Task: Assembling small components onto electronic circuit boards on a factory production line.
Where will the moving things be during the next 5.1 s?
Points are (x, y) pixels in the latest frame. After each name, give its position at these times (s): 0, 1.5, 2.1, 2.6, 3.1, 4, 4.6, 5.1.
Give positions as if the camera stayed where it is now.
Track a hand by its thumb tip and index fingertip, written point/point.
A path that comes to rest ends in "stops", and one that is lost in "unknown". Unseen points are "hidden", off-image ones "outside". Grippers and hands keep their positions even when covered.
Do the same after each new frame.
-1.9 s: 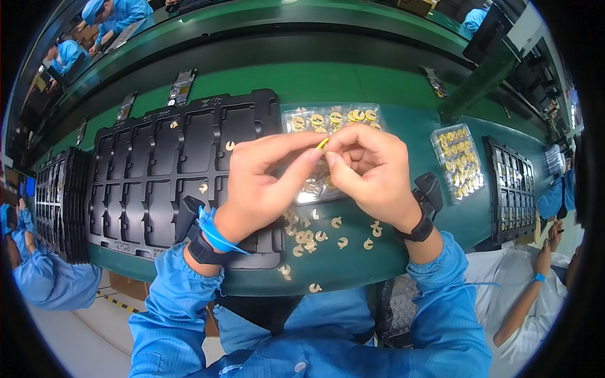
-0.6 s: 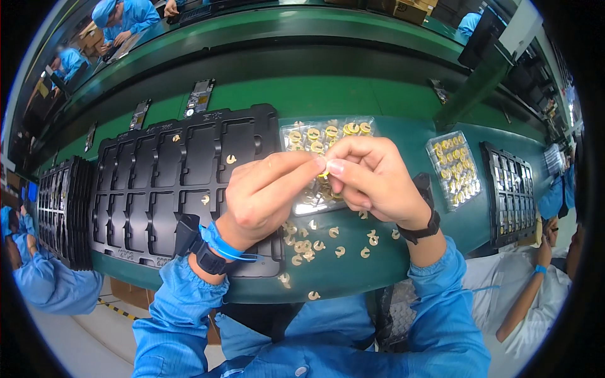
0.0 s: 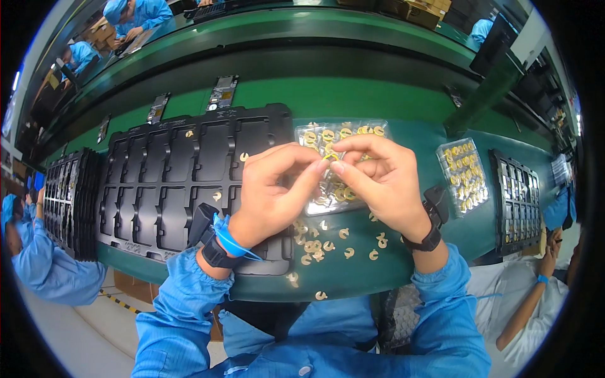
black circuit board with metal shield: (223, 93) (305, 29) outside outside outside outside outside (333, 19)
small yellow ring: (330, 158) (302, 62) (310, 63) (308, 63) (304, 55) (292, 53) (285, 53) (295, 57)
left hand: (322, 165)/(322, 164) (264, 45)/(289, 38) (284, 43)/(310, 19) unknown
right hand: (341, 166)/(338, 156) (319, 68)/(318, 74) (331, 64)/(333, 66) (331, 66)/(333, 66) (332, 66)/(333, 63) (320, 64)/(318, 53) (325, 62)/(318, 47) (361, 28)/(365, 52)

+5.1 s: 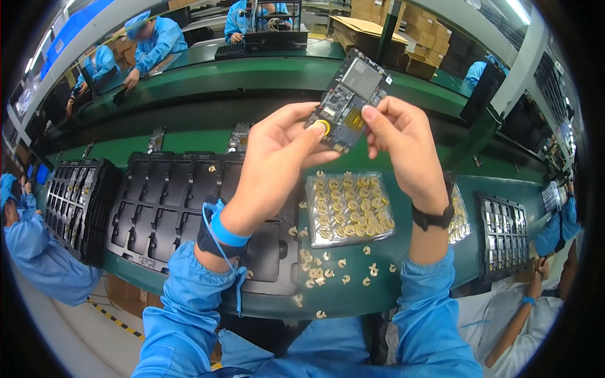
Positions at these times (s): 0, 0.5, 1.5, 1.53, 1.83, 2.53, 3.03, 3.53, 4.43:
black circuit board with metal shield: (351, 102) (378, 144) (407, 151) stops
black circuit board with metal shield: (240, 137) (240, 137) (240, 137) (240, 137) (240, 137) (240, 137) (240, 137) (240, 137) (305, 133)
small yellow ring: (321, 128) (365, 146) (399, 152) stops
small yellow ring: hidden hidden (354, 253) (353, 258) (323, 296) (326, 308) (316, 278) (320, 286) (403, 216)
left hand: (325, 128)/(327, 109) (346, 168)/(350, 155) (346, 246)/(355, 250) (348, 258)/(360, 264) (316, 301)/(324, 292) (321, 313)/(328, 302) (317, 288)/(325, 269) (312, 296)/(324, 262) (307, 155)/(301, 155)
right hand: (369, 107)/(370, 124) (385, 142)/(391, 150) (361, 248)/(358, 239) (356, 261)/(352, 253) (341, 297)/(337, 276) (331, 320)/(335, 314) (336, 282)/(340, 274) (329, 290)/(334, 283) (405, 219)/(404, 219)

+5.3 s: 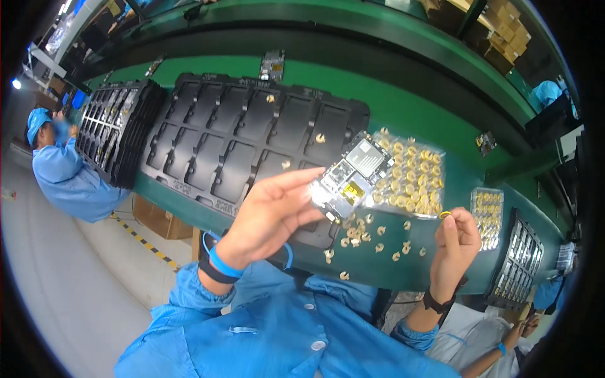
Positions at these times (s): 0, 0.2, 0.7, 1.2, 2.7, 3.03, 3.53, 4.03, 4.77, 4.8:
black circuit board with metal shield: (351, 178) (345, 210) (340, 212) (340, 219) (339, 222) (338, 222) (334, 222) (329, 223) (328, 216) (330, 215)
small yellow ring: (445, 215) (351, 247) (314, 247) (323, 256) (316, 248) (315, 249) (312, 247) (312, 244) (305, 237) (306, 236)
left hand: (310, 191)/(326, 171) (305, 231)/(319, 204) (302, 253)/(312, 221) (303, 252)/(313, 223) (308, 255)/(315, 221) (306, 255)/(314, 220) (303, 252)/(311, 216) (303, 243)/(311, 212) (299, 239)/(303, 207) (300, 239)/(303, 205)
right hand: (447, 217)/(449, 215) (357, 249)/(360, 243) (322, 251)/(325, 247) (331, 256)/(334, 252) (327, 253)/(329, 247) (327, 254)/(329, 248) (324, 251)/(316, 241) (329, 254)/(311, 238) (339, 245)/(343, 245) (339, 244)/(343, 244)

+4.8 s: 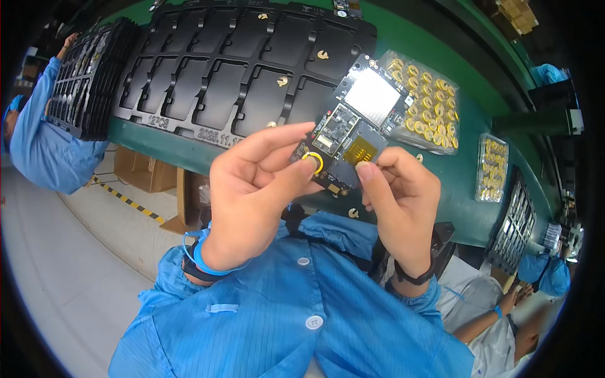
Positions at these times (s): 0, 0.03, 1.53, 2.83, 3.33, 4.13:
black circuit board with metal shield: (354, 126) (355, 125) (504, 100) stops
small yellow ring: (312, 163) (314, 162) (497, 74) stops
small yellow ring: hidden hidden (440, 144) (362, 174) (350, 176) (364, 168)
left hand: (308, 163)/(311, 123) (309, 163)/(311, 122) (307, 163)/(318, 154) (353, 187)/(360, 171) (349, 184)/(357, 163) (349, 167)/(356, 168)
right hand: (358, 172)/(362, 173) (358, 171)/(362, 172) (442, 156)/(445, 147) (367, 182)/(377, 172) (357, 193)/(373, 186) (367, 177)/(374, 163)

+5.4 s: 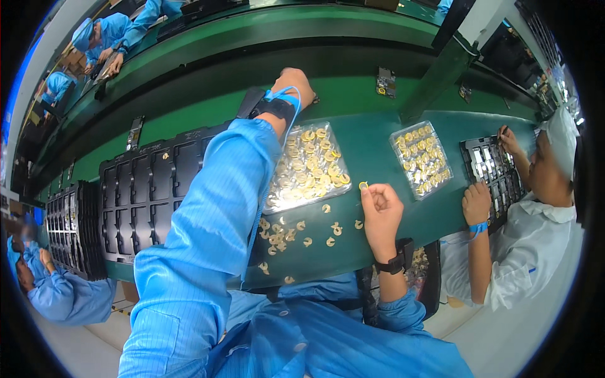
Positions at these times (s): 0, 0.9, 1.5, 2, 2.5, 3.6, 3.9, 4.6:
black circuit board with metal shield: (313, 96) (210, 214) (225, 256) (227, 251) (227, 250) (231, 245) (230, 243) (229, 237)
small yellow ring: (363, 186) (383, 186) (241, 280) (240, 277) (238, 277) (232, 272) (230, 271) (227, 266)
left hand: (311, 89)/(297, 86) (199, 225)/(216, 199) (229, 269)/(237, 250) (231, 270)/(238, 248) (238, 282)/(237, 248) (231, 275)/(233, 240) (230, 274)/(230, 238) (224, 267)/(223, 234)
right hand: (364, 190)/(367, 192) (384, 191)/(380, 192) (252, 281)/(254, 278) (250, 276)/(254, 276) (249, 276)/(255, 278) (252, 276)/(232, 266) (253, 277)/(235, 265) (256, 271)/(227, 259)

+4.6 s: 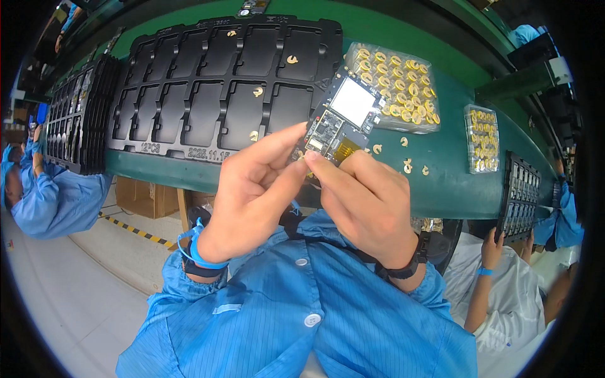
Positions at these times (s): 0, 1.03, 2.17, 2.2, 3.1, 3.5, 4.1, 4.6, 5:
black circuit board with metal shield: (340, 123) (341, 140) (481, 32) stops
small yellow ring: (309, 166) (307, 170) (476, 36) stops
small yellow ring: hidden hidden hidden hidden (355, 147) (358, 153) (355, 152) (339, 158) (338, 168)
left hand: (302, 166)/(312, 123) (313, 172)/(321, 131) (292, 98)/(297, 88) (296, 103)/(301, 93) (346, 150)/(352, 137) (344, 153)/(358, 138) (349, 162)/(364, 133) (335, 160)/(339, 143) (333, 170)/(338, 152)
right hand: (333, 183)/(315, 156) (351, 183)/(348, 152) (432, 60)/(437, 62) (427, 71)/(430, 70) (375, 156)/(378, 137) (365, 162)/(369, 148) (359, 162)/(365, 152) (350, 167)/(359, 156) (354, 178)/(357, 168)

